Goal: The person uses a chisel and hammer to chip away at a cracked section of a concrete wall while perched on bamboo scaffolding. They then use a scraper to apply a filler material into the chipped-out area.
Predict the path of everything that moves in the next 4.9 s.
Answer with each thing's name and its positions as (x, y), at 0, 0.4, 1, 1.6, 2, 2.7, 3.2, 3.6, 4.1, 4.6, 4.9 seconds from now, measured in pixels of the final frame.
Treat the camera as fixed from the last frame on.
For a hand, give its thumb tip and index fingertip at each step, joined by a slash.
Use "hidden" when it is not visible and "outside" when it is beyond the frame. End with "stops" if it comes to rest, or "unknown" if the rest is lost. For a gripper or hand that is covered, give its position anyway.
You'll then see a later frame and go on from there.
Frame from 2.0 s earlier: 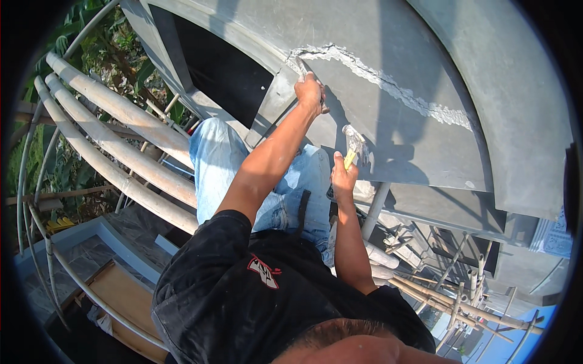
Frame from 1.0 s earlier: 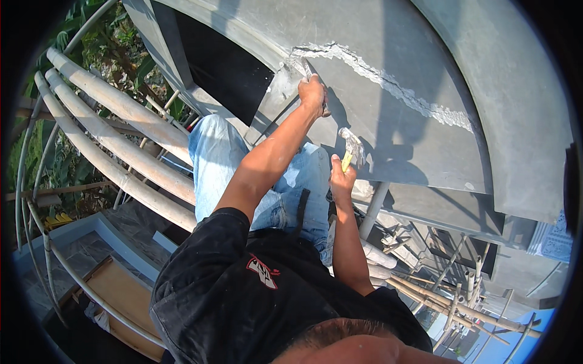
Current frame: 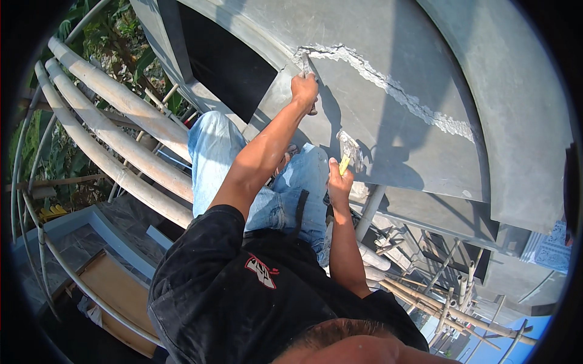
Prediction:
steel chisel: (308, 85) (312, 83) (304, 80) (299, 83) (302, 85) (304, 88) (306, 85) (302, 84) (315, 81) (318, 76) (319, 75)
claw hammer with yellow handle: (344, 163) (343, 164) (343, 164) (342, 165) (341, 166) (340, 166) (337, 164) (337, 164) (342, 161) (352, 148) (354, 138)
left hand: (312, 72)/(314, 81) (318, 73)/(321, 81) (305, 73)/(308, 79) (300, 78)/(299, 78) (306, 84)/(306, 85) (308, 84)/(301, 74) (310, 80)/(308, 78) (304, 78)/(305, 78) (314, 72)/(321, 76) (317, 68)/(324, 70) (318, 68)/(325, 69)

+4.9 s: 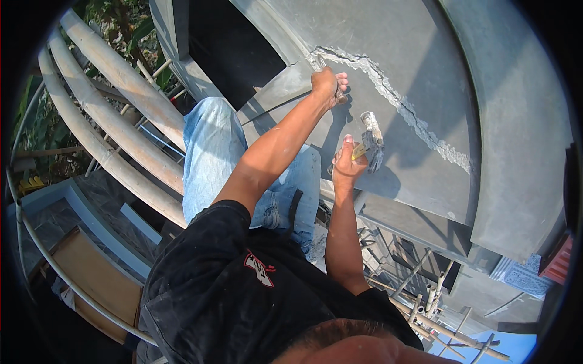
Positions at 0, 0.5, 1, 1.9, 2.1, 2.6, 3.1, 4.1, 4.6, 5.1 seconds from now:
steel chisel: (332, 79) (330, 78) (337, 74) (342, 72) (347, 72) (337, 84) (319, 83) (327, 93) (328, 84) (320, 72)
claw hammer with yellow handle: (359, 151) (355, 145) (356, 137) (361, 125) (361, 121) (356, 139) (350, 153) (339, 175) (336, 176) (309, 151)
left hand: (332, 72)/(339, 75) (327, 66)/(336, 71) (331, 63)/(343, 67) (336, 61)/(350, 63) (336, 62)/(350, 65) (337, 70)/(341, 74) (323, 73)/(326, 78) (331, 83)/(333, 89) (334, 76)/(336, 82) (330, 64)/(332, 70)
right hand: (347, 137)/(343, 148) (344, 130)/(338, 144) (344, 121)/(338, 135) (352, 110)/(347, 126) (353, 111)/(348, 126) (346, 129)/(342, 146) (341, 145)/(335, 162) (335, 167)/(327, 182) (332, 167)/(334, 174) (311, 140)/(322, 143)

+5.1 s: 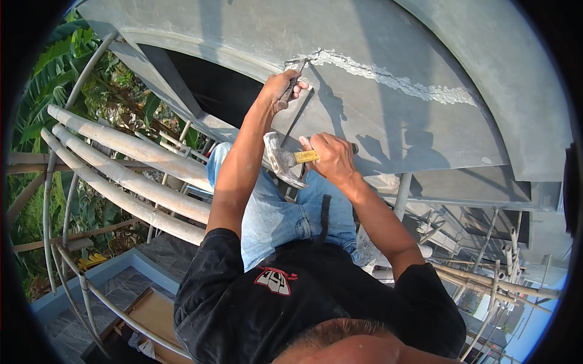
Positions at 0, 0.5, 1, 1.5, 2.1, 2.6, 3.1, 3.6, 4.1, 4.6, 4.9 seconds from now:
steel chisel: (292, 84) (285, 77) (283, 72) (283, 73) (278, 81) (281, 82) (280, 79) (280, 78) (288, 87) (290, 85) (286, 82)
claw hammer with yellow handle: (307, 157) (291, 145) (294, 131) (299, 115) (300, 144) (292, 132) (294, 124) (295, 125) (314, 152) (313, 149) (302, 153)
left hand: (297, 73)/(302, 77) (292, 66)/(296, 71) (289, 63)/(293, 67) (290, 65)/(292, 70) (282, 69)/(288, 73) (285, 70)/(291, 74) (283, 68)/(289, 73) (284, 67)/(287, 72) (289, 78)/(294, 86) (292, 73)/(298, 79) (289, 69)/(295, 74)
right hand: (304, 146)/(315, 144) (292, 134)/(302, 134) (299, 131)/(307, 127) (301, 118)/(310, 115) (303, 141)/(314, 142) (297, 127)/(305, 129) (300, 123)/(306, 126) (301, 123)/(312, 125) (317, 150)/(325, 150) (313, 143)/(325, 146) (306, 143)/(317, 140)

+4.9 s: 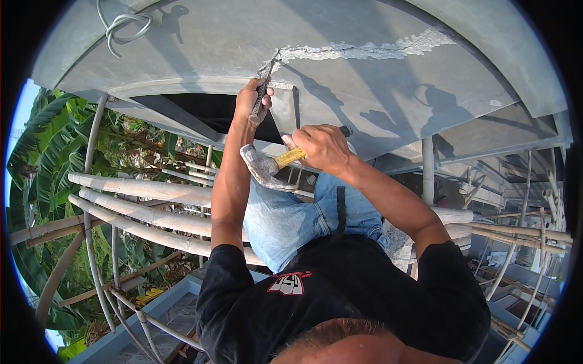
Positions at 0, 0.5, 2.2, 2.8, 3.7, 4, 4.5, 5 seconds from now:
steel chisel: (261, 92) (258, 86) (254, 78) (257, 78) (281, 97) (298, 95) stops
claw hammer with yellow handle: (291, 157) (277, 152) (278, 118) (280, 116) (340, 156) (356, 160) (353, 162) (346, 160)
left hand: (259, 79)/(266, 81) (256, 77)/(263, 78) (251, 73)/(258, 75) (255, 73)/(264, 75) (278, 87)/(285, 93) (295, 88)/(303, 91) stops
right hand: (292, 145)/(301, 140) (289, 132)/(294, 131) (285, 120)/(289, 117) (293, 115)/(298, 109) (334, 151)/(346, 155) (346, 158)/(359, 162) (342, 148)/(358, 156) (337, 147)/(353, 154)

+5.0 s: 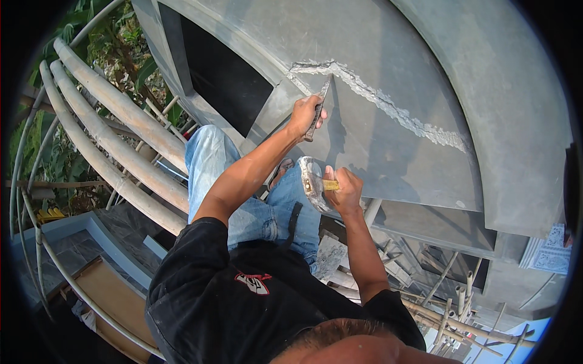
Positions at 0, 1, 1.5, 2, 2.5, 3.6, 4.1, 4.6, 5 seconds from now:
steel chisel: (319, 108) (320, 107) (323, 104) (322, 107) (330, 112) (326, 106) (327, 109) (340, 113) (355, 106)
claw hammer with yellow handle: (329, 185) (329, 180) (333, 170) (332, 172) (334, 189) (333, 174) (333, 185) (339, 203) (373, 201)
left hand: (320, 98)/(323, 104) (321, 99)/(324, 106) (325, 99)/(328, 104) (323, 98)/(326, 103) (333, 103)/(338, 104) (329, 97)/(332, 103) (328, 102)/(335, 103) (340, 103)/(345, 105) (351, 96)/(356, 93)
right hand: (327, 170)/(337, 183) (331, 166)/(340, 177) (334, 164)/(341, 175) (338, 161)/(343, 170) (336, 180)/(341, 191) (333, 169)/(341, 181) (335, 170)/(342, 183) (340, 195)/(345, 207) (361, 183)/(359, 194)

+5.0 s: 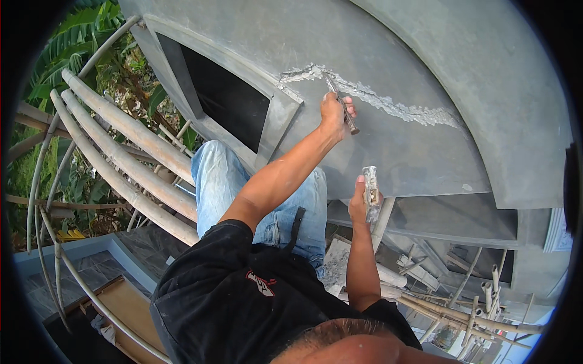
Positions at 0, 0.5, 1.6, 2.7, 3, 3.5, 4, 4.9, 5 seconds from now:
steel chisel: (341, 104) (342, 91) (316, 115) (301, 108) (307, 123) (263, 165) (270, 167) (264, 164) (264, 165)
claw hammer with yellow handle: (372, 196) (377, 156) (363, 190) (351, 204) (349, 206) (345, 203) (348, 159) (347, 115) (355, 104)
left hand: (335, 94)/(340, 92) (334, 82)/(339, 81) (313, 107)/(317, 106) (303, 100)/(305, 104) (312, 117)/(315, 118) (265, 159)/(269, 160) (270, 161)/(275, 163) (264, 159)/(270, 160) (265, 159)/(270, 160)
right hand: (357, 179)/(358, 190) (366, 143)/(364, 152) (353, 181)/(352, 184) (344, 197)/(342, 200) (343, 198)/(342, 202) (340, 202)/(340, 209) (342, 159)/(349, 164) (347, 118)/(358, 117) (353, 113)/(361, 111)

